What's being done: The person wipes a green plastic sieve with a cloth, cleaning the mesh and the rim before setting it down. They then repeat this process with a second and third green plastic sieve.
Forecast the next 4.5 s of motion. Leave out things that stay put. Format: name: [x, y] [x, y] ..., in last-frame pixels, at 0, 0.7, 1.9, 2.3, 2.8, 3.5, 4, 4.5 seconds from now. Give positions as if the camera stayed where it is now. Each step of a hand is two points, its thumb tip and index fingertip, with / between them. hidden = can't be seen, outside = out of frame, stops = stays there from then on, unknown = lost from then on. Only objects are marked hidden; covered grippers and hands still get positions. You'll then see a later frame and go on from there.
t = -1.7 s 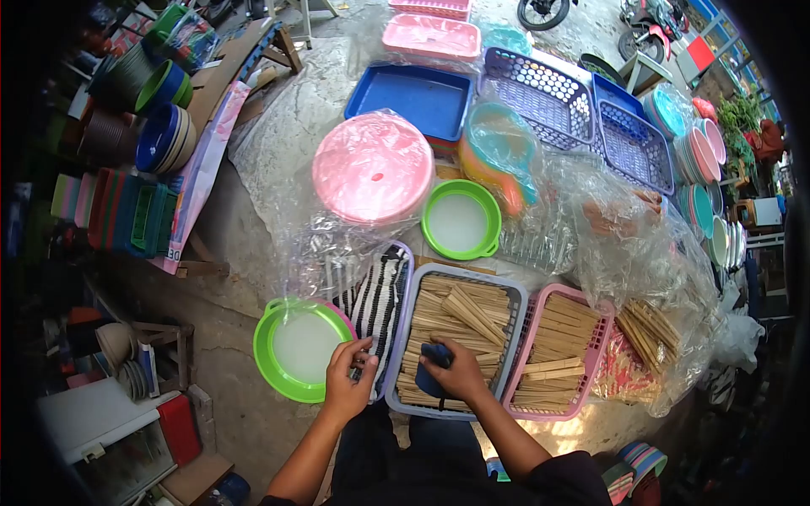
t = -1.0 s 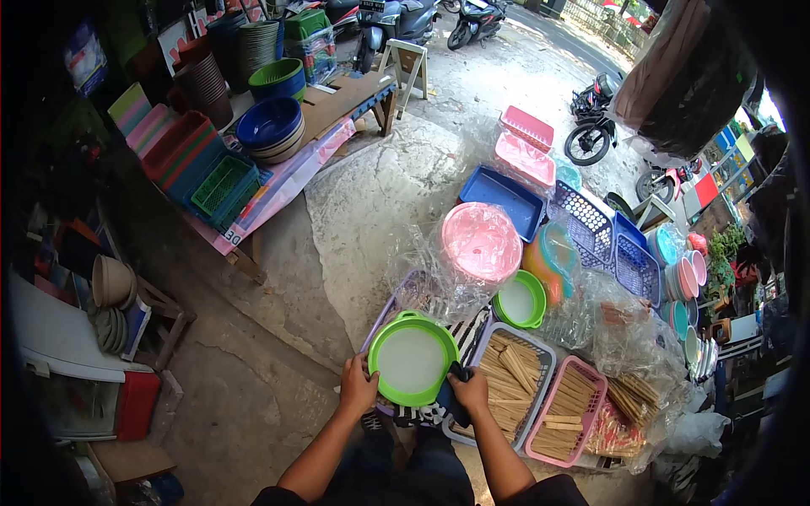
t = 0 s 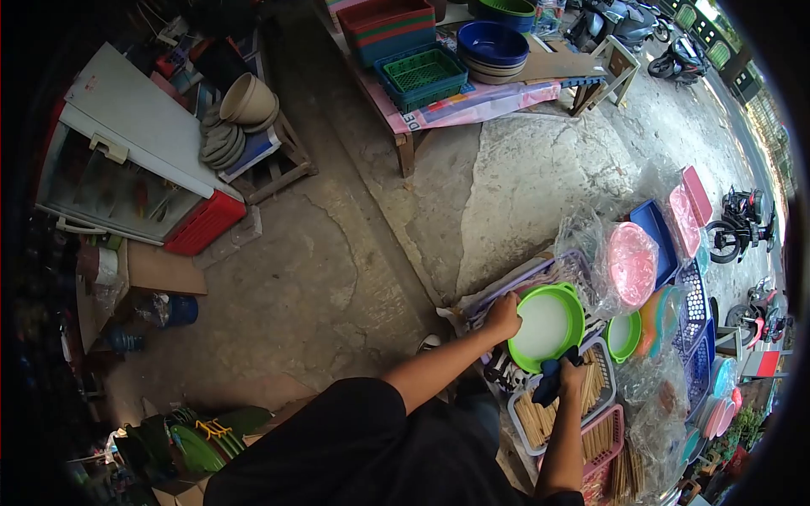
green plastic sieve: [544, 328] [545, 327] [553, 312] [553, 309] [576, 327] [617, 324] [586, 320] [572, 302]
dark blue cloth: [554, 377] [545, 372] [580, 314] [581, 314] [597, 330] [597, 351] [590, 300] [615, 310]
left hand: [515, 317]/[513, 301] [514, 317]/[511, 302] [557, 282]/[562, 279] [559, 286]/[565, 283] [564, 307]/[567, 293] [567, 302]/[567, 261] [528, 286]/[538, 242] [539, 267]/[558, 222]
right hand: [561, 360]/[561, 358] [556, 357]/[565, 361] [565, 302]/[576, 292] [564, 305]/[576, 294] [599, 320]/[611, 315] [572, 375]/[608, 328] [543, 325]/[582, 263] [592, 326]/[601, 295]

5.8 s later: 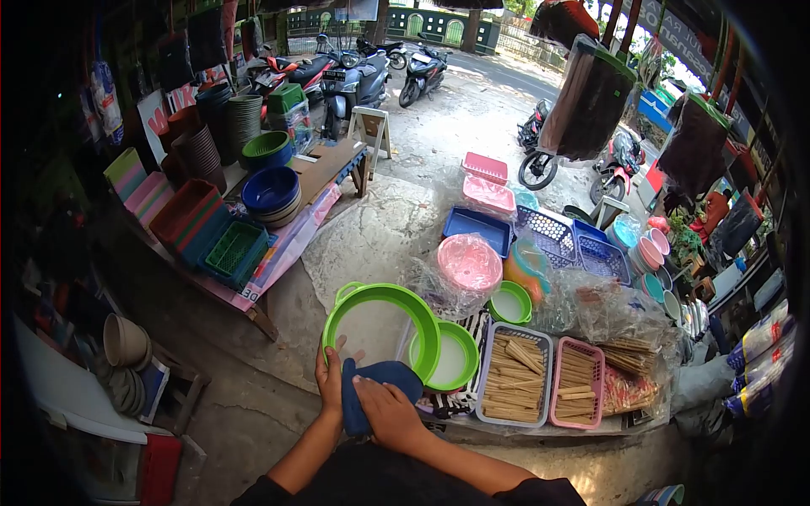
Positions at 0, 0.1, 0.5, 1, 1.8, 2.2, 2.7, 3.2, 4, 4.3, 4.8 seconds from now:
green plastic sieve: [380, 339] [375, 337] [366, 340] [374, 326] [397, 327] [405, 340] [373, 352] [404, 348] [391, 362] [384, 329] [424, 348]
dark blue cloth: [378, 393] [383, 394] [400, 382] [391, 383] [426, 374] [459, 326] [494, 328] [382, 372] [405, 320] [391, 363] [493, 359]
left hand: [327, 348]/[331, 331] [317, 346]/[325, 330] [305, 326]/[318, 316] [330, 352]/[326, 328] [377, 387]/[377, 386] [369, 397]/[369, 395] [371, 394]/[373, 376] [323, 347]/[380, 350] [341, 348]/[377, 350] [335, 333]/[374, 326] [367, 362]/[389, 352]
right hand: [366, 416]/[353, 384] [376, 410]/[358, 387] [406, 398]/[391, 385] [394, 397]/[377, 379] [432, 384]/[418, 373] [470, 341]/[453, 327] [497, 333]/[504, 316] [383, 398]/[361, 368] [392, 359]/[391, 311] [391, 413]/[370, 374] [486, 385]/[489, 348]

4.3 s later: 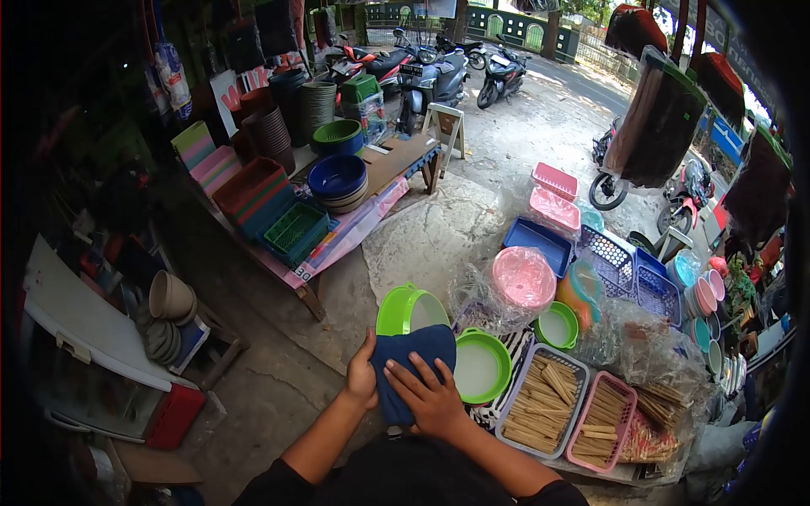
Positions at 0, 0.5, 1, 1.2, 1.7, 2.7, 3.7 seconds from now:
green plastic sieve: [413, 334] [452, 359] [488, 407] [482, 391] [472, 395] [461, 404] [579, 334]
dark blue cloth: [413, 368] [516, 384] [513, 368] [484, 418] [509, 419] [503, 445] [594, 373]
left hand: [363, 328]/[404, 329] [392, 361]/[417, 355] [447, 396]/[462, 392] [429, 392]/[446, 385] [421, 390]/[439, 385] [433, 445]/[436, 441] [556, 344]/[552, 324]
right hand: [401, 416]/[389, 375] [502, 410]/[515, 373] [497, 405]/[498, 363] [487, 458]/[470, 425] [492, 459]/[497, 420] [503, 422]/[505, 419] [590, 363]/[601, 354]

